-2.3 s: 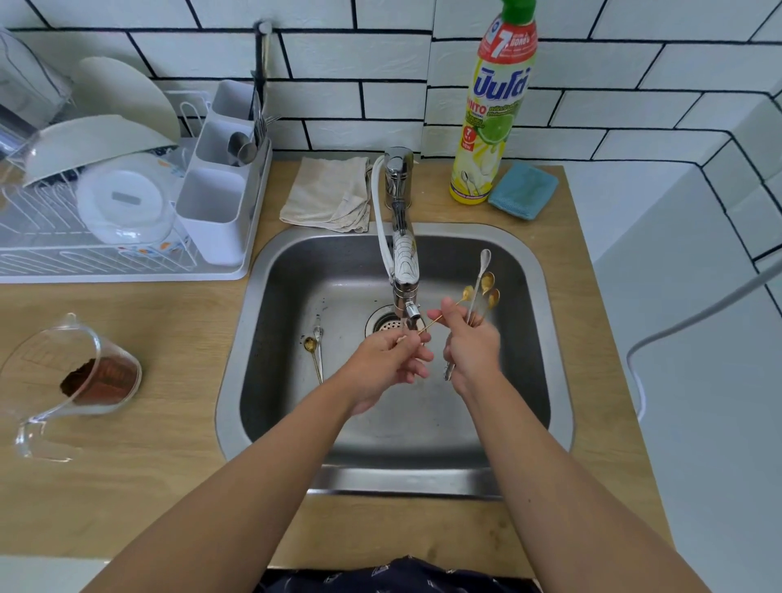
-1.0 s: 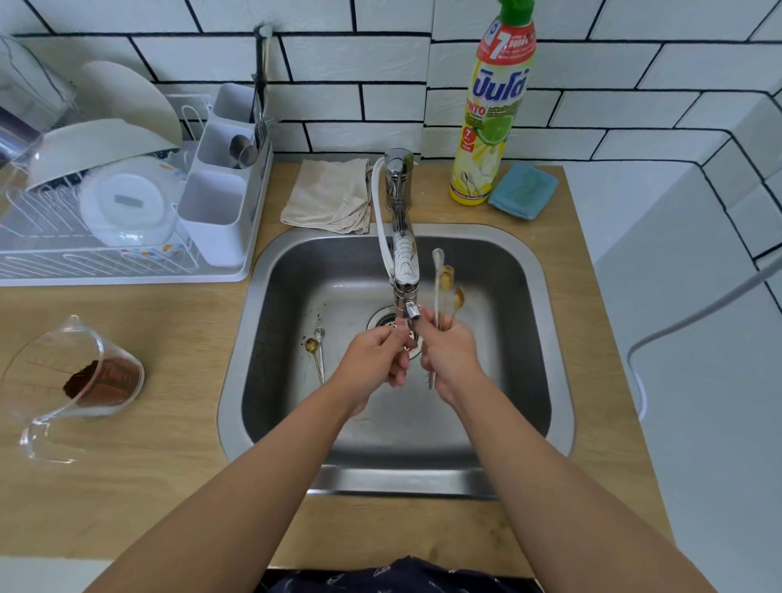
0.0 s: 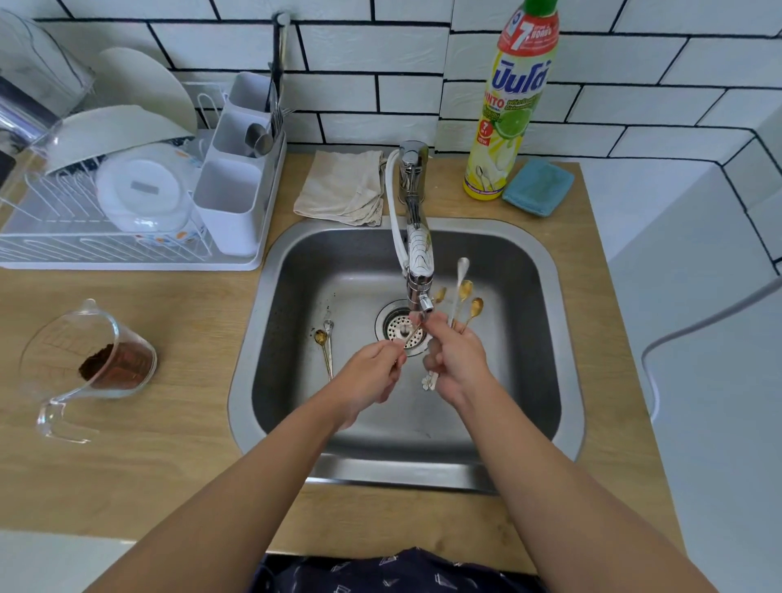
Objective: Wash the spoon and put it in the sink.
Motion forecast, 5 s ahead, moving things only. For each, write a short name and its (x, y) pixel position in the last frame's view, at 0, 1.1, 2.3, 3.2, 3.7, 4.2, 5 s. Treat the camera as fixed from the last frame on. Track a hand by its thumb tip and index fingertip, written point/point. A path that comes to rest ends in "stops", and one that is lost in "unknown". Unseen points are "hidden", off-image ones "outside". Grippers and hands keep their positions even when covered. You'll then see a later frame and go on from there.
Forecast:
bunch of gold and silver spoons: (453, 320) (438, 327) (441, 322) (428, 333) (438, 326) stops
small gold spoon with flower handle: (413, 334) (400, 352) (404, 336) (388, 354) (392, 353) (393, 354) (393, 363)
left hand: (399, 343)/(398, 367) (399, 341)/(408, 375) (394, 340)/(388, 360) (383, 354)/(380, 385) (392, 352)/(386, 378) (392, 351)/(393, 380) (397, 360)/(395, 383)
right hand: (421, 317)/(423, 321) (405, 321)/(403, 329) (410, 319)/(403, 323) (406, 325)/(397, 328) (418, 314)/(407, 323) (412, 317)/(408, 320) (420, 316)/(405, 323)

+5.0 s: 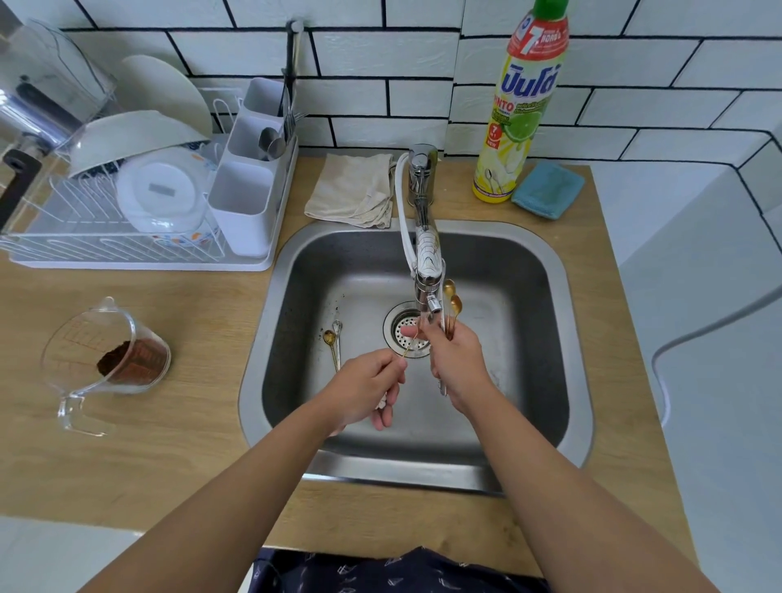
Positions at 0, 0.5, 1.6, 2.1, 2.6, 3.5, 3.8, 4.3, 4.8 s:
bunch of gold and silver spoons: (446, 325) (439, 332) (481, 313) (481, 315) (472, 308) (481, 333) (475, 339) (445, 334) (447, 335)
small gold spoon with flower handle: (401, 363) (412, 346) (447, 320) (447, 322) (439, 316) hidden hidden hidden hidden
small gold spoon with flower handle: (336, 367) (336, 367) (336, 367) (336, 367) (336, 367) (334, 369) (357, 368) (410, 362) (404, 364)
left hand: (404, 360)/(403, 383) (406, 349)/(408, 369) (431, 332)/(434, 338) (438, 331)/(440, 344) (422, 336)/(429, 339) (323, 362)/(321, 357) (355, 358)/(352, 357) (411, 353)/(412, 358) (410, 355)/(408, 366)
right hand: (428, 317)/(413, 324) (407, 328)/(402, 336) (457, 303)/(443, 312) (458, 303)/(442, 318) (450, 294)/(439, 304) (470, 314)/(453, 326) (453, 321)/(445, 329) (407, 330)/(414, 326) (419, 324)/(415, 335)

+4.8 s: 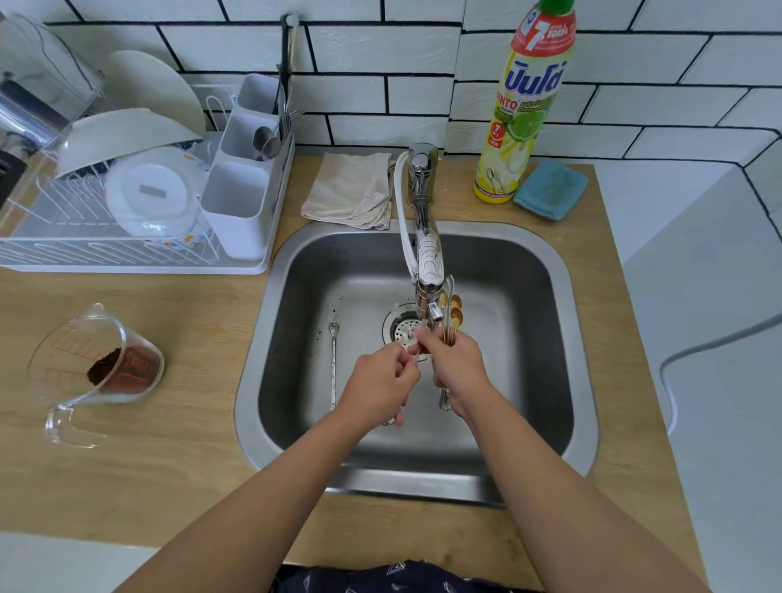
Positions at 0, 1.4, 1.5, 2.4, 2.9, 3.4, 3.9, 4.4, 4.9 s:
bunch of gold and silver spoons: (448, 340) (446, 336) (447, 336) (443, 342) (447, 335) (495, 336) (508, 336) (505, 331) (513, 328)
small gold spoon with flower handle: (404, 372) (402, 366) (402, 366) (396, 374) (402, 370) (453, 335) (460, 333) (454, 331) (460, 329)
left hand: (411, 361)/(408, 373) (405, 352)/(413, 370) (407, 352)/(414, 371) (404, 355)/(408, 372) (407, 350)/(416, 365) (421, 334)/(424, 345) (430, 327)/(438, 334) (417, 317)/(429, 337) (436, 335)/(447, 347)
right hand: (419, 329)/(415, 340) (421, 328)/(410, 327) (416, 331)/(410, 331) (414, 333)/(411, 339) (426, 321)/(413, 327) (476, 318)/(464, 324) (492, 318)/(469, 327) (477, 318)/(472, 321) (485, 306)/(482, 315)

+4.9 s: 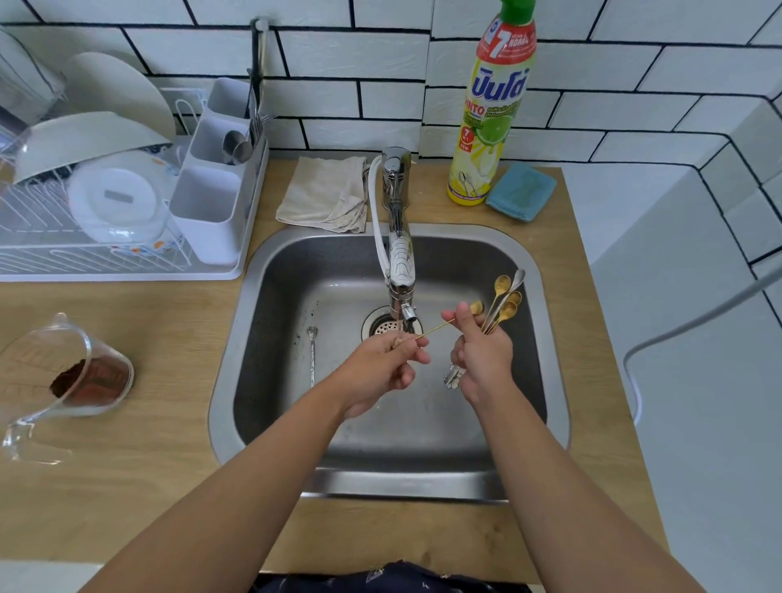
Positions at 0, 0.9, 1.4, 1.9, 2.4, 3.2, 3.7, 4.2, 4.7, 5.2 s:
bunch of gold and silver spoons: (487, 326) (472, 321) (457, 323) (413, 348) (442, 331) (440, 332) (422, 345) (421, 342) (438, 333) (431, 338)
small gold spoon with flower handle: (434, 329) (429, 324) (419, 325) (385, 353) (399, 340) (392, 342) (391, 352) (386, 350) (387, 344) (391, 337)
left hand: (412, 336)/(423, 347) (403, 335)/(408, 352) (404, 345)/(409, 356) (379, 354)/(381, 364) (383, 357)/(386, 369) (377, 356)/(381, 372) (381, 346)/(391, 371) (374, 348)/(385, 372) (368, 350)/(367, 376) (362, 358)/(358, 369)
right hand: (460, 306)/(457, 315) (450, 301)/(440, 308) (426, 311)/(418, 315) (381, 339)/(375, 346) (410, 321)/(409, 326) (398, 325)/(399, 326) (387, 331)/(381, 344) (384, 335)/(384, 336) (405, 325)/(406, 321) (395, 324)/(398, 325)

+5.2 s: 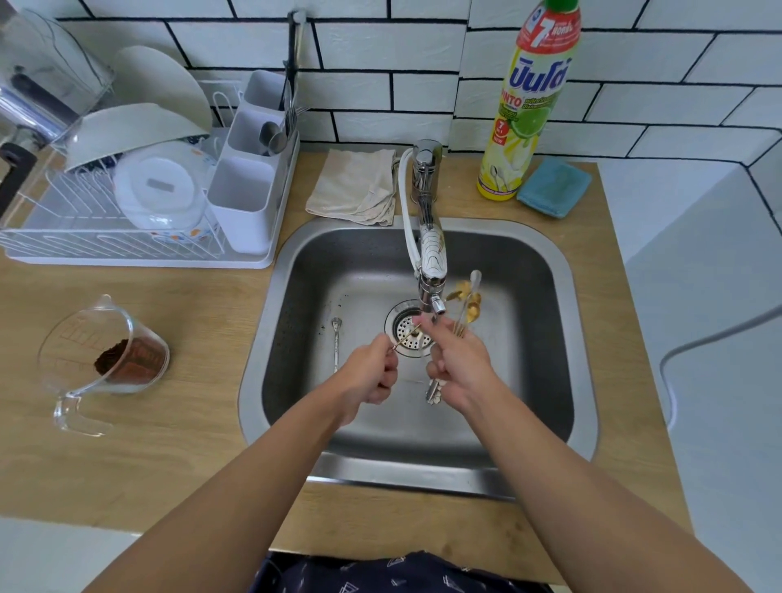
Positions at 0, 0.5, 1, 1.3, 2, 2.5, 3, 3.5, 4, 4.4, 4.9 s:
bunch of gold and silver spoons: (457, 333) (448, 338) (446, 327) (440, 337) (444, 335) (451, 329) (451, 324) (451, 320) (450, 326) (447, 329) (476, 332)
small gold spoon with flower handle: (417, 330) (414, 337) (397, 360) (394, 363) (396, 366) (398, 360) (399, 358) (402, 354) (397, 362) (399, 360) (434, 337)
left hand: (388, 350)/(384, 361) (401, 337)/(392, 373) (387, 370)/(396, 385) (386, 366)/(388, 385) (403, 354)/(388, 401) (399, 353)/(384, 388) (398, 355)/(386, 389) (403, 351)/(390, 381) (399, 352)/(389, 382) (402, 348)/(404, 374) (432, 337)/(435, 357)
right hand: (421, 318)/(424, 319) (408, 328)/(421, 322) (416, 315)/(414, 320) (419, 324)/(410, 333) (417, 320)/(406, 321) (420, 317)/(414, 325) (421, 319)/(412, 325) (429, 313)/(414, 315) (419, 318)/(415, 331) (427, 316)/(413, 318) (449, 317)/(436, 331)

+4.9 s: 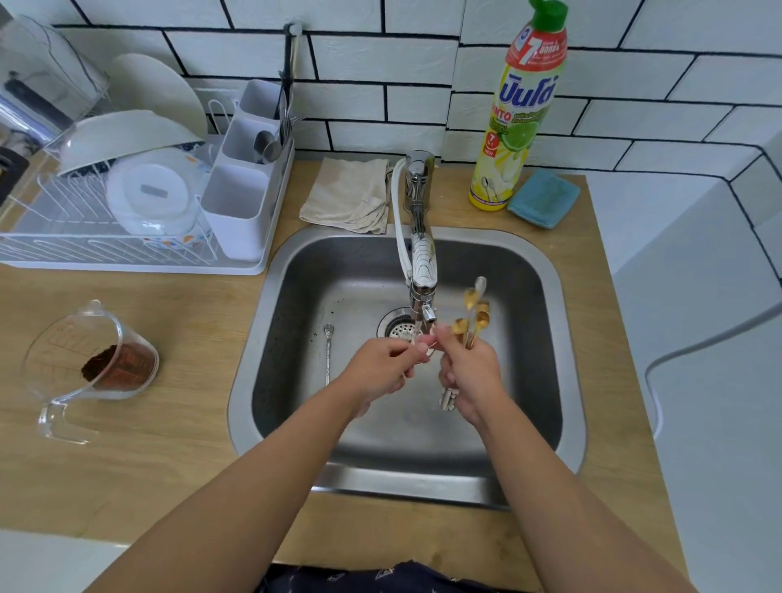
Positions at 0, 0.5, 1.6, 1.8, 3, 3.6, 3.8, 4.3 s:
bunch of gold and silver spoons: (467, 340) (503, 330) (481, 335) (487, 331) (456, 324) (470, 323) (481, 340) (473, 346)
small gold spoon with flower handle: (425, 345) (458, 329) (441, 332) (445, 332) (438, 326) hidden hidden hidden
slim silver spoon: (328, 373) (328, 373) (328, 373) (328, 373) (328, 373) (328, 373) (328, 373) (349, 375)
left hand: (422, 345)/(425, 365) (431, 332)/(436, 345) (422, 332)/(417, 358) (418, 336)/(434, 350) (424, 333)/(424, 362) (436, 368)/(413, 411) (358, 359)/(342, 367) (357, 367)/(354, 371)
right hand: (440, 325)/(427, 339) (482, 310)/(471, 319) (454, 316)/(441, 325) (464, 309)/(455, 319) (443, 302)/(426, 319) (464, 298)/(450, 322) (481, 307)/(464, 329) (470, 313)/(456, 334)

